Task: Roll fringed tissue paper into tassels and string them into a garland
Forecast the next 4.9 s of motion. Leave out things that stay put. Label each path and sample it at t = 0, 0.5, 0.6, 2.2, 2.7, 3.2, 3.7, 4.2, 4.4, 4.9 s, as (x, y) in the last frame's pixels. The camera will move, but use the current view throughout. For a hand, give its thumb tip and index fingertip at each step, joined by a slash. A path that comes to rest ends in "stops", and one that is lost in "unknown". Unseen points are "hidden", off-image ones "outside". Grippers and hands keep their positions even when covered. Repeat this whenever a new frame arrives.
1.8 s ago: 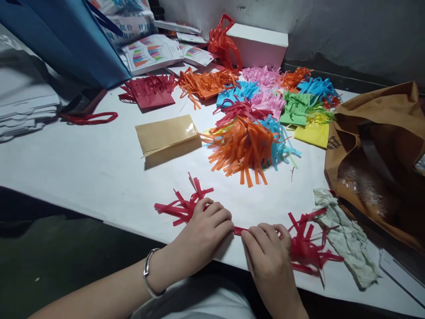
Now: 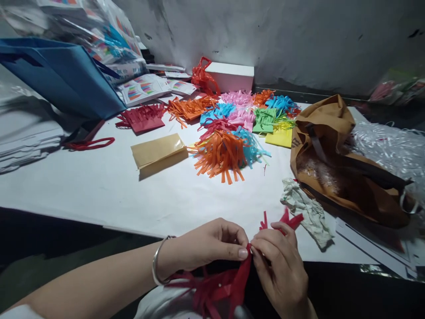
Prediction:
red tissue paper tassel: (242, 261) (269, 268) (273, 268) hidden hidden hidden (293, 239) (270, 236) (268, 238) (257, 251)
left hand: (252, 253)/(245, 256) (285, 280)/(274, 272) (289, 280)/(277, 271) (315, 167)/(315, 172) (321, 171)/(318, 171) (334, 173)/(333, 168) (301, 205)/(291, 211) (260, 221)/(255, 227) (255, 226)/(252, 232) (248, 238)/(250, 245)
right hand: (259, 246)/(253, 247) (297, 275)/(283, 265) (297, 272)/(286, 267) unknown

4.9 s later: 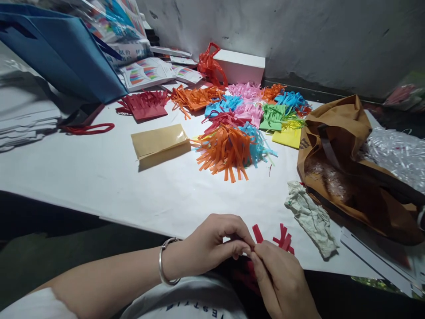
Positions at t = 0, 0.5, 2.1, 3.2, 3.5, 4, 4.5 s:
red tissue paper tassel: (259, 257) (256, 254) (204, 127) stops
white ribbon string: hidden hidden hidden (243, 143) (233, 207) (220, 215) (192, 174)
left hand: (252, 246)/(253, 254) (248, 243)/(248, 248) (237, 170)/(250, 167) unknown
right hand: (256, 255)/(251, 266) (252, 249)/(247, 261) (405, 252)/(395, 239) (351, 209)/(320, 206) (266, 213)/(264, 213) (242, 214)/(239, 216) (220, 214)/(225, 218)

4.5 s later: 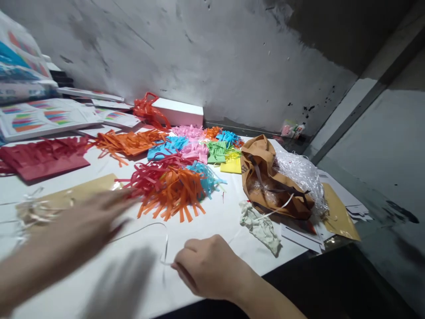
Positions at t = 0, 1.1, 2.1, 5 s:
white ribbon string: (143, 230) (76, 226) (81, 238) (154, 232)
thin metal needle: hidden (198, 252) (210, 276) (217, 218)
light blue tissue paper tassel: (205, 177) (205, 177) (205, 177) (132, 171)
orange tissue paper tassel: (176, 191) (176, 191) (176, 191) (128, 195)
right hand: (180, 260)/(186, 263) (201, 253)/(198, 261) (224, 264)/(217, 267) (220, 217)/(218, 226)

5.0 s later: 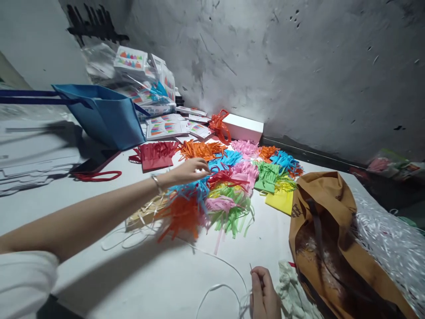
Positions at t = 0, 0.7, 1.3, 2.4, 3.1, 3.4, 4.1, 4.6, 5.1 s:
white ribbon string: (193, 248) (174, 240) (147, 227) (148, 224) (143, 219) (148, 201) (142, 227) (142, 227) (151, 224)
thin metal needle: (251, 268) (253, 270) (256, 274) (243, 283) (322, 274) (285, 275) hidden hidden (253, 283)
green tissue paper tassel: (236, 211) (243, 209) (238, 289) (230, 290) (212, 296) stops
yellow tissue paper tassel: (226, 192) (226, 192) (226, 192) (226, 192) (226, 192) (227, 198) (236, 247) (212, 296) (226, 302)
orange tissue paper tassel: (183, 215) (188, 226) stops
left hand: (211, 176)/(210, 179) (238, 202)/(243, 193) (244, 272)/(256, 269) (237, 290)/(245, 289) (237, 251)/(240, 251) (237, 190)/(235, 184) (220, 260)/(222, 255) (231, 276)/(235, 277) (244, 288)/(242, 290)

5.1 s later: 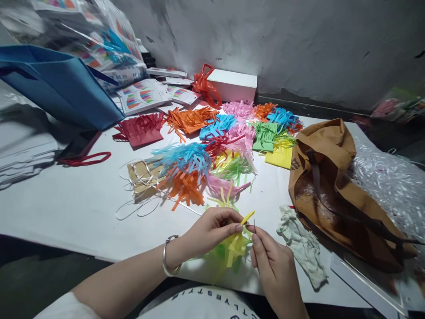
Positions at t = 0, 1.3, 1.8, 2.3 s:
thin metal needle: (254, 223) (253, 227) (259, 223) (265, 218)
yellow tissue paper tassel: (232, 239) (230, 226) (234, 225) (234, 225)
pink tissue paper tassel: (222, 187) (222, 187) (222, 182) (247, 225)
left hand: (245, 228)/(245, 230) (243, 238)/(248, 241) (251, 187)/(250, 189) (256, 211)/(255, 209)
right hand: (255, 237)/(245, 228) (253, 225)/(251, 233) (291, 221)/(283, 219) (263, 232)/(256, 227)

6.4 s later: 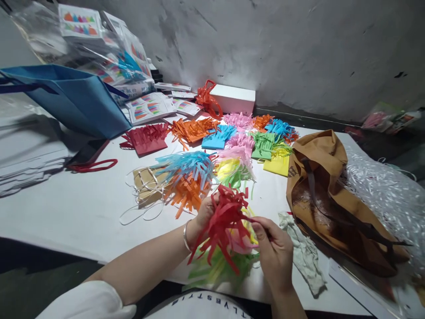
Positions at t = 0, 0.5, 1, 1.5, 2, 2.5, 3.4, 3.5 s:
red tissue paper tassel: (224, 222) (233, 242) (227, 243) (229, 245) (232, 242) (214, 227) (220, 249) (220, 249)
white ribbon string: (147, 197) (149, 195) (151, 194) (151, 194) (151, 194) (144, 194) (137, 184) (141, 187)
light blue tissue paper tassel: (188, 165) (188, 165) (188, 165) (188, 165) (188, 165) (188, 165) (195, 149) (210, 180)
left hand: (228, 196)/(230, 199) (248, 227)/(254, 233) (246, 216)/(250, 223) (244, 220)/(249, 223) (244, 232)/(253, 232) (255, 256)/(256, 253) (199, 146)/(195, 149) (211, 181)/(203, 184)
right hand: (256, 225)/(249, 221) (260, 229)/(258, 220) (258, 235)/(249, 224) (256, 235)/(246, 225) (253, 229)/(249, 223) (302, 215)/(297, 223) (262, 231)/(256, 227) (261, 232)/(254, 228)

